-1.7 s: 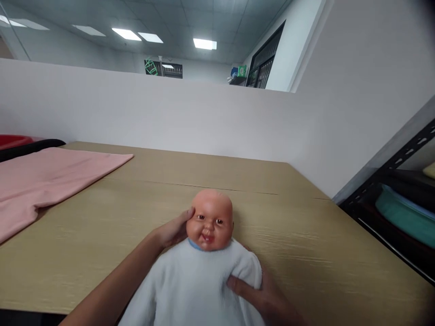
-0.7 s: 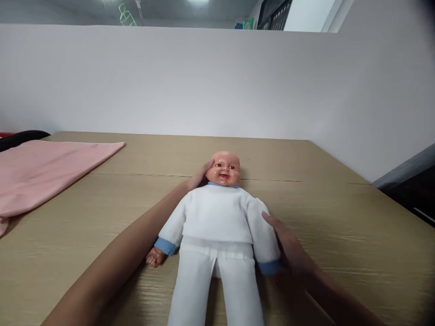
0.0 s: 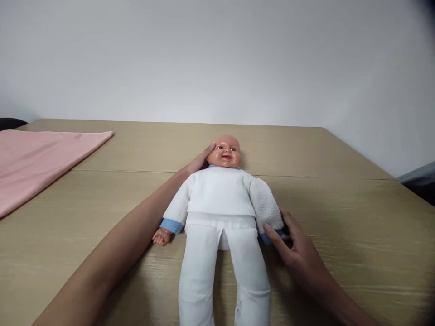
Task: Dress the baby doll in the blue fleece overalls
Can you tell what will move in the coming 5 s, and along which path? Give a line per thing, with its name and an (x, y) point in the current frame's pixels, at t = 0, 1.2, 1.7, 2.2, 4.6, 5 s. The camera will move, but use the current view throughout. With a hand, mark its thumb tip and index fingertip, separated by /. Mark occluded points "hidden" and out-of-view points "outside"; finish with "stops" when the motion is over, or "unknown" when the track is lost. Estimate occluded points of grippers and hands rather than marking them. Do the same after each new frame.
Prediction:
baby doll in white outfit: (221, 217) (225, 235) stops

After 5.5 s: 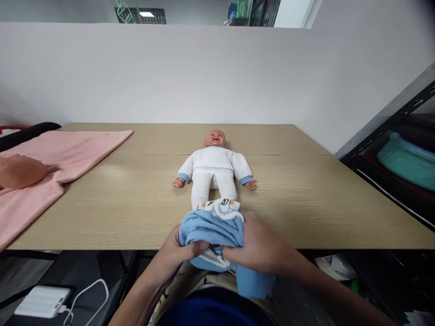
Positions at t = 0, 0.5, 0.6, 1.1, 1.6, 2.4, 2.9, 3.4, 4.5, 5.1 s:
blue fleece overalls: (217, 239) (213, 248) (212, 241) (214, 241) (219, 229) (221, 224) (222, 225) (237, 229) (249, 215) (252, 219)
left hand: (208, 242)/(212, 231) (198, 238)/(194, 220) (195, 238)/(194, 224) (193, 232)/(196, 210) (196, 211)/(199, 202) (193, 194)/(193, 192) (230, 197)/(222, 195) (230, 205)/(238, 202) (237, 214)/(238, 208) (250, 217)/(251, 209)
right hand: (220, 246)/(212, 222) (214, 233)/(212, 225) (214, 231)/(211, 221) (222, 235)/(208, 206) (215, 212)/(208, 204) (232, 205)/(232, 200) (236, 222)/(232, 210) (249, 238)/(238, 224) (246, 218)/(242, 197) (258, 216)/(259, 220)

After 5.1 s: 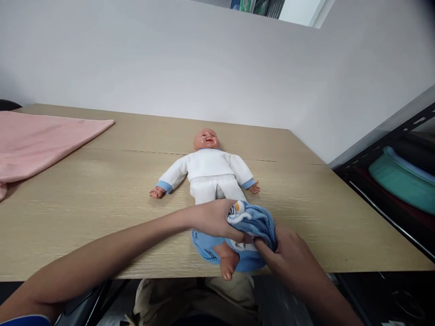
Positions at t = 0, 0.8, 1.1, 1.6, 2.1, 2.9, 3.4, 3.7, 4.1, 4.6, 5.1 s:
blue fleece overalls: (245, 232) (250, 244) (251, 247) (243, 243) (238, 234) (235, 214) (223, 215) (218, 208) (214, 203) (219, 200) (220, 204)
left hand: (249, 243)/(249, 231) (241, 241)/(246, 215) (245, 250)/(247, 217) (242, 243)/(260, 210) (238, 239)/(247, 223) (216, 212)/(215, 206) (201, 202)/(198, 196) (194, 186)/(196, 183) (201, 183)/(196, 179) (201, 179)/(198, 184) (194, 173)/(194, 179)
right hand: (256, 237)/(257, 240) (259, 255)/(256, 244) (260, 249)/(258, 240) (248, 256)/(254, 233) (259, 238)/(259, 224) (243, 183)/(239, 191) (236, 201)/(236, 202) (230, 188)/(231, 192) (229, 184)/(232, 185) (231, 171)/(234, 173) (233, 180)/(237, 188)

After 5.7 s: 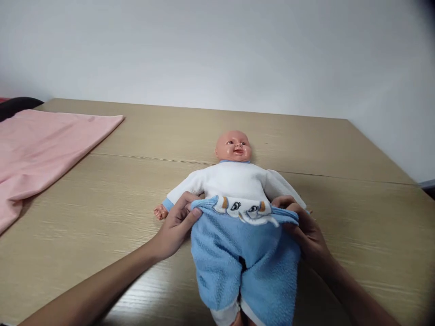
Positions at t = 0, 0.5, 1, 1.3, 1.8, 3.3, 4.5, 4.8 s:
baby doll in white outfit: (239, 211) (239, 211) (239, 212) (241, 220) (238, 207) (238, 207) (235, 206) (232, 206)
blue fleece overalls: (245, 254) (241, 239) (241, 242) (243, 256) (238, 236) (241, 231) (238, 238) (233, 233)
left hand: (203, 206)/(203, 210) (208, 215)/(205, 214) (209, 199)/(209, 199) (207, 210)/(203, 212) (209, 190)/(205, 195) (198, 181)/(198, 183) (187, 181)/(188, 182) (189, 169)/(191, 172)
right hand: (284, 215)/(283, 223) (271, 223)/(266, 222) unknown

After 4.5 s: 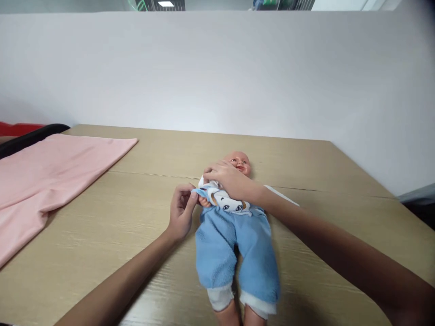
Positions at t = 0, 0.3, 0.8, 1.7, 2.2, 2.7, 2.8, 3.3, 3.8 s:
baby doll in white outfit: (234, 217) (231, 217) (231, 213) (241, 210) (245, 211) (244, 209) (243, 208) (239, 209) hidden
blue fleece overalls: (236, 240) (232, 238) (231, 234) (247, 234) (252, 236) (250, 234) (249, 234) stops
left hand: (194, 193)/(195, 194) (196, 183)/(197, 187) (202, 181)/(200, 184) (223, 176)/(222, 177) (219, 191)/(217, 181) (212, 192)/(214, 182) (212, 189)/(213, 180) (271, 205)/(269, 194) (278, 197)/(281, 194)
right hand: (213, 185)/(204, 188) (207, 187)/(201, 189) (212, 181)/(214, 183) (226, 177)/(229, 178) (235, 181)/(239, 182) (247, 187)/(252, 196) (256, 194)/(257, 199) (298, 219)/(296, 199) unknown

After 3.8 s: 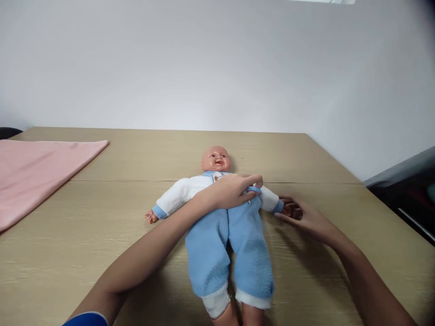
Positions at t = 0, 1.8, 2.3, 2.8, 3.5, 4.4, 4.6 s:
left hand: (257, 194)/(260, 190) (245, 174)/(242, 173) (238, 173)/(239, 166) (233, 174)/(238, 172) (233, 180)/(229, 174) (191, 182)/(191, 179) (211, 197)/(212, 188)

